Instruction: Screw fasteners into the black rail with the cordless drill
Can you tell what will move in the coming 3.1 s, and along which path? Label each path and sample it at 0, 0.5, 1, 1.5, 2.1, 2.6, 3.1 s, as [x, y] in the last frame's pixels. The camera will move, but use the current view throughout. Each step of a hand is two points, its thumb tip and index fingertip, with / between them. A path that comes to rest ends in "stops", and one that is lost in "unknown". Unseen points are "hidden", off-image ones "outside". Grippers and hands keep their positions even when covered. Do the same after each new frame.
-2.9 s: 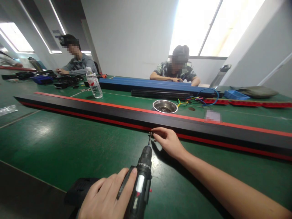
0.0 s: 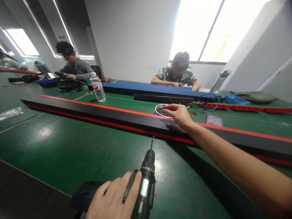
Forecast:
black cordless drill: hidden hidden [142, 189] [142, 188] [142, 188] [144, 182] [145, 178]
right hand: [162, 110]/[162, 109] [156, 137]/[154, 136] [154, 135]/[153, 139] [155, 133]/[153, 141] [155, 133]/[152, 137] [165, 129]/[160, 133] [163, 130]/[159, 134]

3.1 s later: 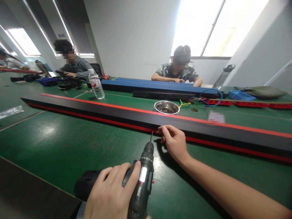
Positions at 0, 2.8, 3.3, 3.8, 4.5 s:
black cordless drill: [141, 175] hidden hidden hidden [141, 188]
right hand: [161, 127]/[158, 131] [154, 134]/[153, 137] [154, 134]/[153, 136] [155, 132]/[154, 138] [156, 129]/[153, 137]

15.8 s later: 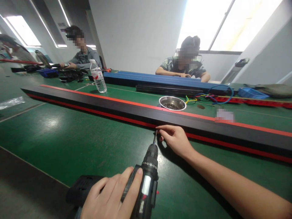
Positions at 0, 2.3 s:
right hand: [159, 131]/[154, 129] [165, 129]/[159, 126]

